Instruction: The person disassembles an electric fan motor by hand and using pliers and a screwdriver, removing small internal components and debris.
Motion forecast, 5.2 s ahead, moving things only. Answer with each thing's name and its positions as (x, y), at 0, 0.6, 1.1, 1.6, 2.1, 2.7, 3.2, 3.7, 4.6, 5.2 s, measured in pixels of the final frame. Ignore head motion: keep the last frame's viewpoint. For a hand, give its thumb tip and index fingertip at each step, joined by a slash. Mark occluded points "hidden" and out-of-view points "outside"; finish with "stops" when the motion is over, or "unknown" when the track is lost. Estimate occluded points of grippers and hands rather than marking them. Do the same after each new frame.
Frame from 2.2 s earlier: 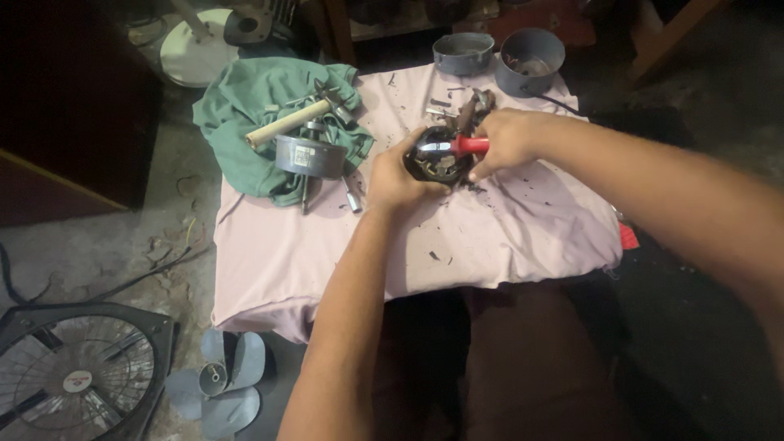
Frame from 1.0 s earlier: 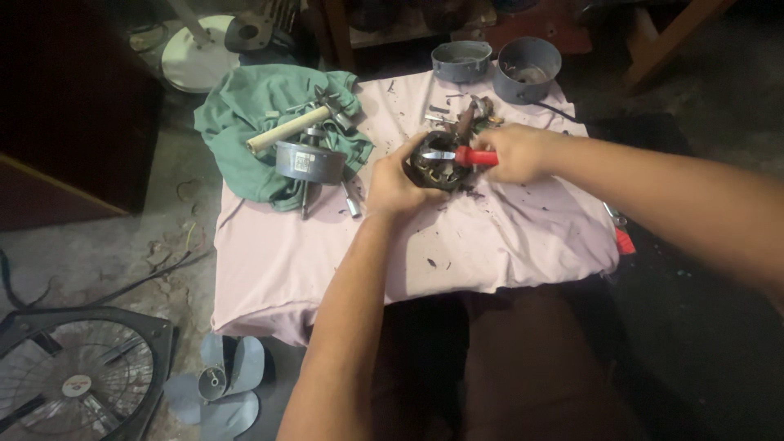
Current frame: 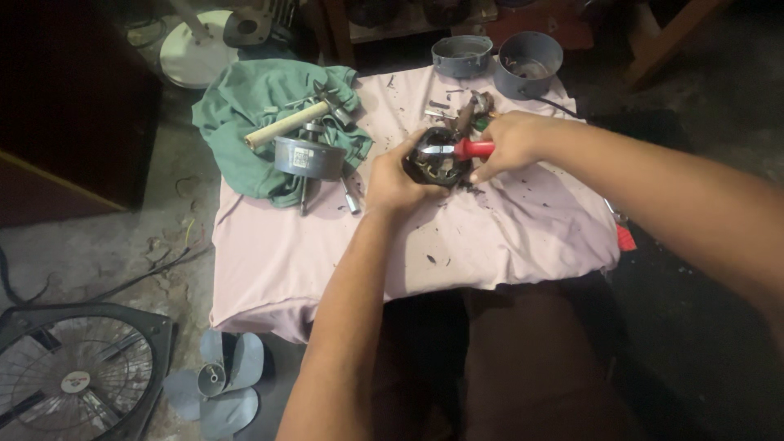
left hand: (447, 193)/(433, 133) (448, 195)/(435, 133) (447, 195)/(436, 136) (445, 193)/(438, 134) (447, 194)/(432, 134) (446, 193)/(438, 140) (445, 195)/(437, 133) (447, 195)/(435, 134) (462, 181)/(422, 130) (464, 176)/(429, 138)
right hand: (481, 184)/(493, 159) (479, 188)/(480, 147) (496, 174)/(486, 152) (498, 167)/(488, 167) (509, 161)/(488, 170) (500, 164)/(483, 170) (486, 178)/(487, 135) (484, 191)/(480, 160) (473, 141)/(483, 122) (477, 121)/(481, 117)

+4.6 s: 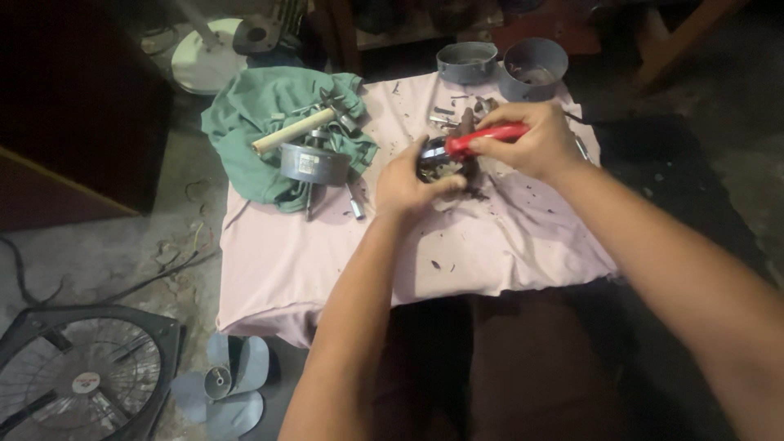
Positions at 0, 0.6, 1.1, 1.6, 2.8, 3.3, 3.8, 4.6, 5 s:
red-handled pliers: (470, 142) (473, 142) (474, 138) (439, 130) (431, 132) (419, 132) (421, 132) (418, 135) (433, 131)
left hand: (463, 186)/(424, 136) (464, 181)/(430, 144) (464, 187)/(431, 142) (454, 201)/(442, 156) (420, 161)/(420, 143) (415, 156)/(414, 144) (414, 163)/(413, 144) (417, 161)/(419, 143) (461, 207)/(440, 153)
right hand: (473, 146)/(483, 128) (477, 127)/(481, 123) (477, 124)/(489, 116) (475, 125)/(465, 65) (465, 118)/(425, 91) (453, 120)/(410, 109) (447, 125)/(388, 66) (432, 124)/(383, 96) (444, 123)/(406, 85)

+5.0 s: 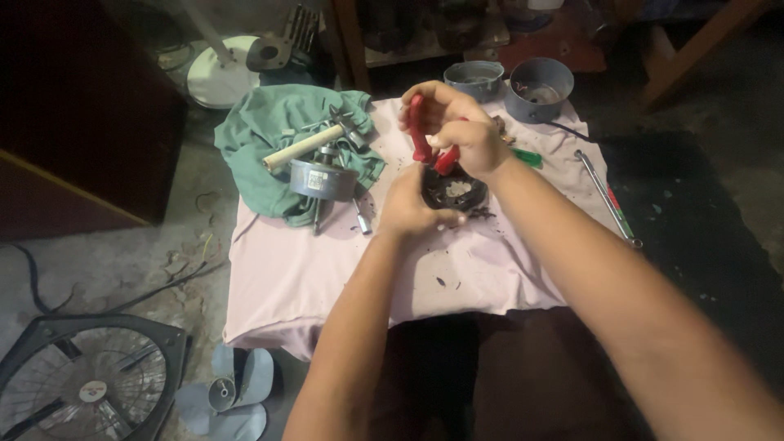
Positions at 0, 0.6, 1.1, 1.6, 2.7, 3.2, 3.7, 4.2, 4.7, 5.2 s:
red-handled pliers: (434, 147) (536, 154) (525, 157) (523, 159) (505, 169) (478, 163) (484, 173) (483, 179) (480, 175) (477, 175)
dark round motor stator: (453, 187) (460, 190) (461, 182) (437, 166) (430, 162) (421, 161) (413, 160) stops
left hand: (462, 222)/(442, 168) (464, 227)/(455, 165) (428, 203)/(448, 185) (446, 193)/(436, 167) (441, 185)/(432, 170) (438, 182)/(420, 166) (434, 181)/(417, 166) (434, 183)/(413, 171) stops
right hand: (444, 139)/(407, 102) (571, 144)/(585, 123) (551, 147)/(569, 138) (549, 148)/(567, 140) (514, 165)/(525, 158) (500, 185)/(469, 151) (511, 205)/(479, 196) (509, 197)/(477, 196) (507, 193)/(470, 198) (503, 190)/(469, 196)

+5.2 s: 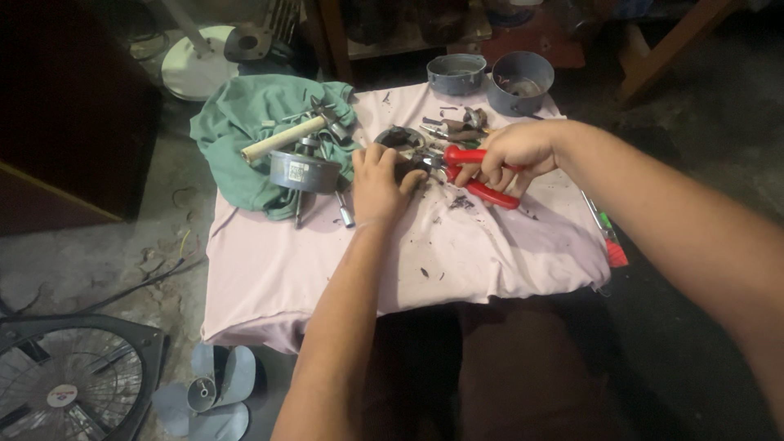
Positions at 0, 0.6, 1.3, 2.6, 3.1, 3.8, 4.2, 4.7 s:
left hand: (422, 177)/(401, 163) (423, 177)/(400, 164) (423, 180)/(402, 166) (424, 177)/(377, 128) stops
right hand: (493, 181)/(459, 188) (493, 180)/(464, 188) (475, 184)/(494, 180) (472, 183)/(485, 163) (459, 195)/(482, 159) (467, 180)/(481, 148) (468, 183)/(474, 171) (471, 187)/(481, 168)

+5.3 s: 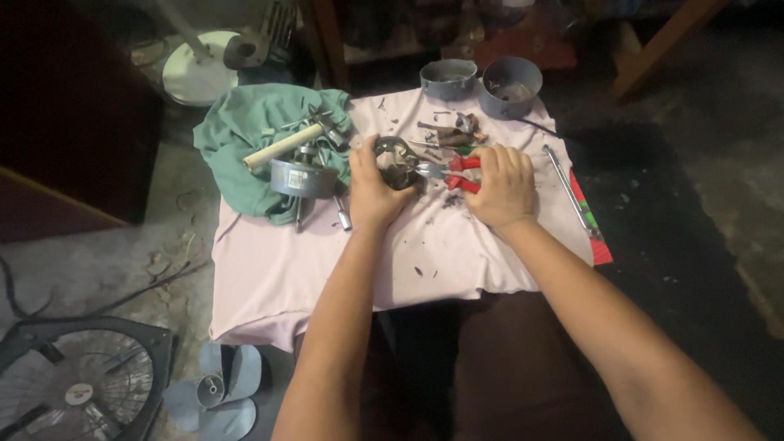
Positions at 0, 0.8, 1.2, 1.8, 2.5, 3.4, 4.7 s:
red-handled pliers: (463, 173) (462, 170) (464, 170) (464, 174) (462, 171) (457, 153) (462, 181)
right hand: (465, 185)/(476, 158) (462, 182)/(476, 155) (478, 176)/(478, 151) (470, 178)/(472, 175) (476, 170)/(474, 179) (481, 157)/(474, 150) (489, 203)/(468, 186)

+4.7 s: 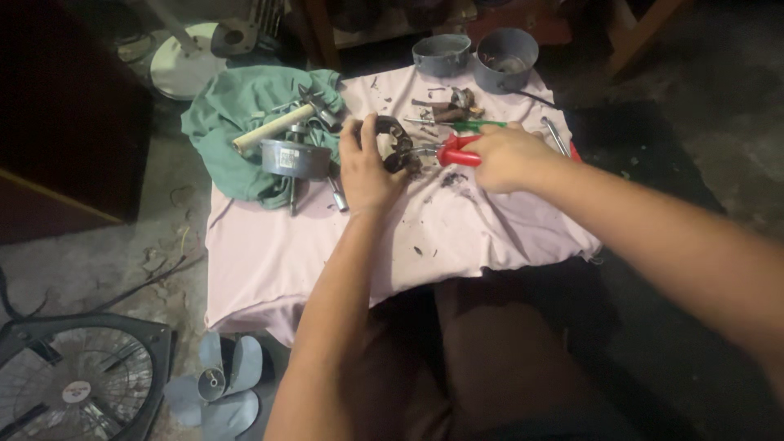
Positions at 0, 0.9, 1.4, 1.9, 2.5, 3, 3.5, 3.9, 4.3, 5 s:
red-handled pliers: (456, 151) (437, 145) (447, 146) (454, 138) (459, 152) (451, 144) (426, 133) (452, 154) (432, 133) (448, 151)
right hand: (485, 172)/(462, 157) (470, 161)/(461, 123) (461, 183)/(478, 137) (486, 138)/(480, 119) (486, 168)/(475, 144) (454, 159)/(463, 144) (431, 143)/(452, 137) (450, 164)/(451, 149) (437, 145)/(451, 133) (453, 170)/(459, 152)

